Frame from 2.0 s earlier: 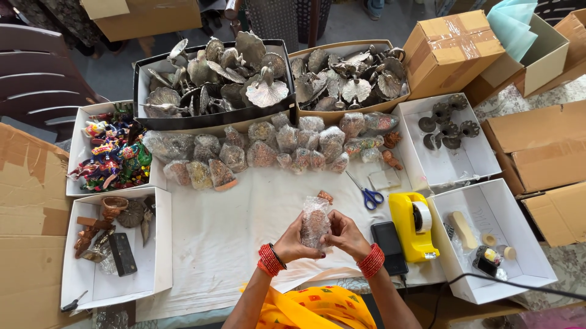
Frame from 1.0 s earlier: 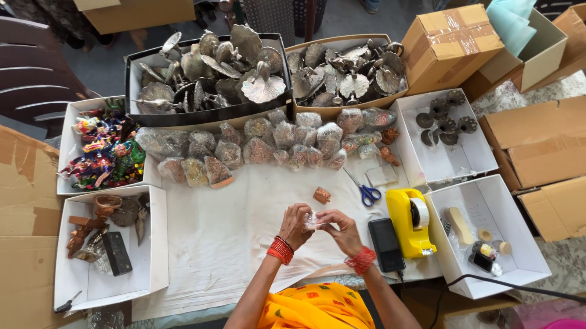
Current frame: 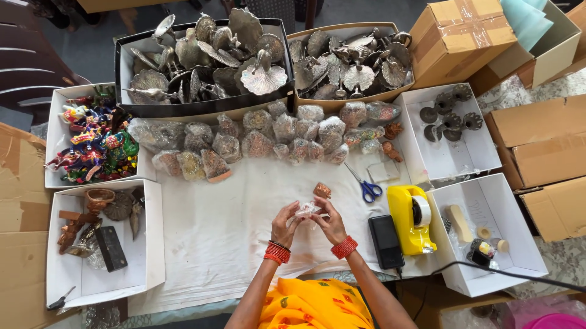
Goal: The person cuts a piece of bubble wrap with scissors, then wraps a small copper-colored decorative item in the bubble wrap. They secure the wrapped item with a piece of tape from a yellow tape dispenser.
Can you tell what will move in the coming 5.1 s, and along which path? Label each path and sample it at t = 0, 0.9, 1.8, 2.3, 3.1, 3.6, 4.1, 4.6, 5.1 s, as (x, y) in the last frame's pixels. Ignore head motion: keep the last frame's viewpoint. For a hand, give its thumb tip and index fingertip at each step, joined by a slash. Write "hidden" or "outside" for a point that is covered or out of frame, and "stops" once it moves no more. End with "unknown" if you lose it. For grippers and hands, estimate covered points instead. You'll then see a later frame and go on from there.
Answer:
left hand: (301, 217)/(298, 202) (296, 205)/(294, 206) (293, 203)/(295, 195) (293, 217)/(293, 212) (300, 220)/(303, 214) (299, 223)/(302, 216) (306, 218)/(302, 211) stops
right hand: (311, 215)/(316, 197) (304, 217)/(305, 208) (298, 210)/(298, 206) (304, 213)/(303, 209) (310, 221)/(316, 212) (308, 223)/(317, 217) (315, 225)/(316, 220) (435, 238)/(436, 237) (427, 240)/(427, 239)

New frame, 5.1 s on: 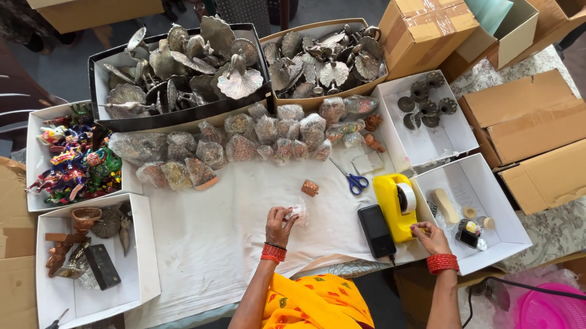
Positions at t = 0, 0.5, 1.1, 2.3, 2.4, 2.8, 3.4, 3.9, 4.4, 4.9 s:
left hand: (296, 216)/(290, 209) (296, 216)/(290, 209) (295, 216)/(290, 209) (296, 214)/(285, 201) (296, 214)/(284, 200) (294, 214)/(282, 199) (293, 213)/(283, 200) (292, 218)/(292, 207) stops
right hand: (413, 227)/(413, 226) (421, 222)/(425, 225) (421, 243)/(417, 242) (345, 228)/(344, 228) (318, 220)/(316, 221) (298, 212)/(298, 212) (295, 213)/(295, 212) (295, 214)/(302, 198) (296, 214)/(301, 199) (293, 211)/(302, 192)

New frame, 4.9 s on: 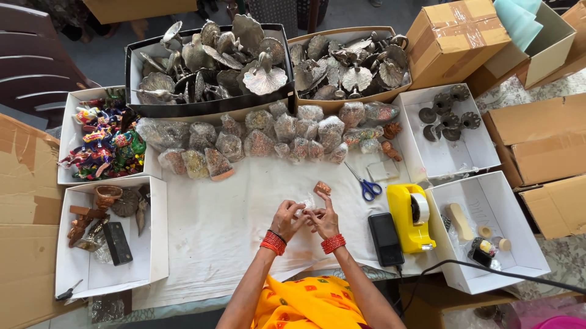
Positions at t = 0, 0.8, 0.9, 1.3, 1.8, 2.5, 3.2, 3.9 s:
bubble-wrapped copper-colored item: (307, 210) (308, 210) (306, 210) (307, 211) (308, 219) (309, 226) (310, 230) (312, 229)
right hand: (307, 210)/(317, 192) (318, 210)/(328, 198) (317, 211)/(325, 196) (315, 204)/(313, 193) (325, 202)/(326, 193) (326, 211)/(320, 203) (325, 210)/(322, 208) (336, 209)/(341, 194)

